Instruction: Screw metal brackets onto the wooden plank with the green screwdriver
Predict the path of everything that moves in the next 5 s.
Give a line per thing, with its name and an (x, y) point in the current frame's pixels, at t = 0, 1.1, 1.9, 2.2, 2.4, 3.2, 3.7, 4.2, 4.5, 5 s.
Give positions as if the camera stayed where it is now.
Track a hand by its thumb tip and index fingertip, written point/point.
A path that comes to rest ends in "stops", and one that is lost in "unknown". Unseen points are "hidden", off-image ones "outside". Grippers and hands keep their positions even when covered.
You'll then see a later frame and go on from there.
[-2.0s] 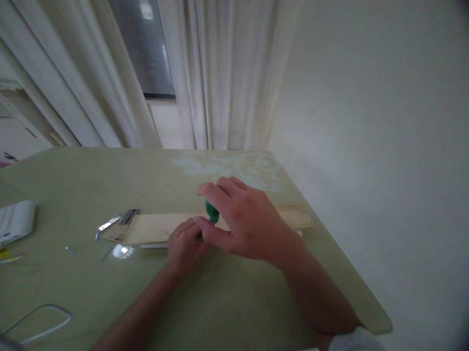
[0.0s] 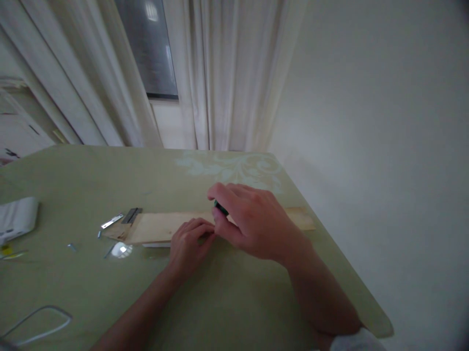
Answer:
green-handled screwdriver: (219, 210) (220, 212) (254, 211) (295, 267) (285, 291) (246, 212) (235, 206) (232, 211) stops
left hand: (213, 230)/(216, 232) (212, 229)/(214, 230) (156, 196)/(156, 193) (121, 211)/(119, 211) (122, 218)/(119, 216) (225, 239)/(227, 234) (223, 237)/(224, 233) (221, 233)/(218, 234) (225, 237)/(224, 232) (226, 236)/(224, 232)
right hand: (214, 211)/(211, 202) (218, 211)/(208, 191) (284, 199)/(279, 200) (321, 279)/(313, 277) (318, 297)/(309, 289) (231, 194)/(244, 201) (220, 182)/(233, 190) (218, 187)/(231, 193) (223, 189)/(236, 197) (225, 187)/(239, 196)

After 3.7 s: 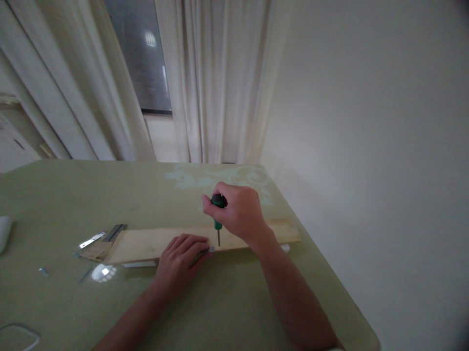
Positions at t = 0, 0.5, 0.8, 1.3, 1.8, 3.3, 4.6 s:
green-handled screwdriver: (218, 220) (214, 226) (214, 226) (216, 225) (215, 223) (215, 227) (212, 228)
right hand: (203, 197)/(216, 204) (201, 202)/(214, 207) (205, 204)/(218, 211) (208, 202)/(222, 210) (210, 202)/(216, 206) (201, 200)/(221, 214) (200, 210)/(208, 204)

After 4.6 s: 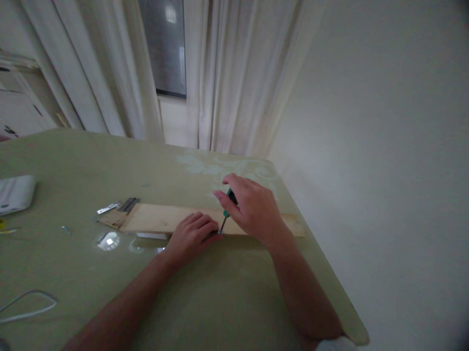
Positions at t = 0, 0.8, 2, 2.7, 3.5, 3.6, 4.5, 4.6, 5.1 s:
green-handled screwdriver: (227, 211) (231, 211) (232, 212) (226, 213) (237, 207) (235, 208) (239, 211) (235, 213) (231, 214)
right hand: (218, 192)/(224, 188) (232, 196)/(225, 191) (227, 190)/(238, 193) (223, 199)/(225, 200) (237, 186)/(245, 192) (242, 188)/(241, 188) (236, 192)/(243, 193) (237, 196)/(236, 193) (224, 208)/(222, 204)

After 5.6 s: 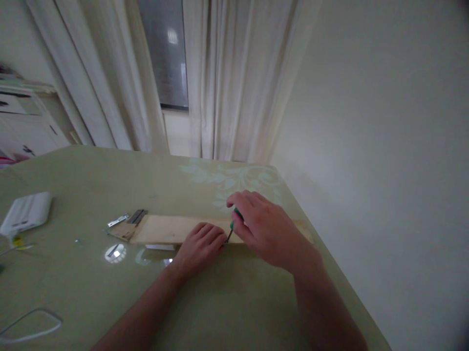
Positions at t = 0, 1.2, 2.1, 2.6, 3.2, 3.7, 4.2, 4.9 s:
right hand: (233, 215)/(229, 211) (223, 203)/(234, 200) (220, 218)/(220, 210) (217, 221)/(221, 211) (226, 208)/(232, 207) (221, 210)/(232, 205) (222, 208)/(231, 206) (225, 215)/(223, 208)

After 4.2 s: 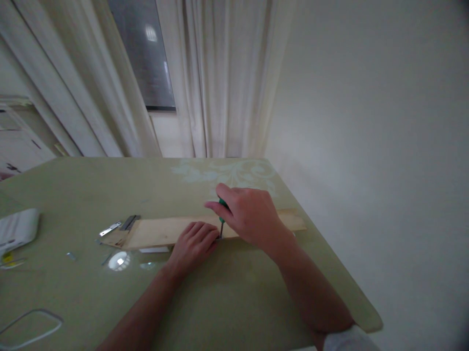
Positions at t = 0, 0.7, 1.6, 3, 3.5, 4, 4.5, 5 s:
right hand: (208, 205)/(218, 202) (210, 211)/(209, 205) (212, 216)/(210, 208) (219, 207)/(218, 203) (212, 213)/(213, 210) (213, 213)/(211, 207) (217, 208)/(213, 202) (219, 210)/(211, 202)

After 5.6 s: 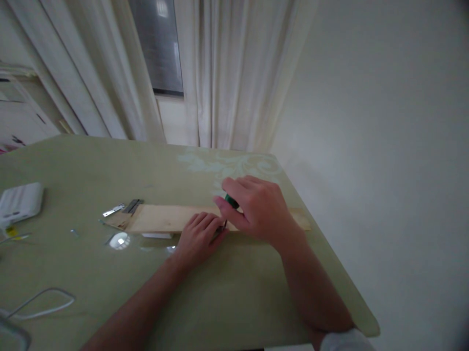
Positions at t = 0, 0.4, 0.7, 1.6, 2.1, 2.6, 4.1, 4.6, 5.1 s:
right hand: (220, 199)/(226, 197) (225, 200)/(227, 198) (226, 199)/(223, 196) (219, 203)/(224, 196) (224, 193)/(232, 192) (227, 195)/(229, 193) (230, 202)/(225, 196) (229, 199)/(231, 192) (226, 195)/(232, 189)

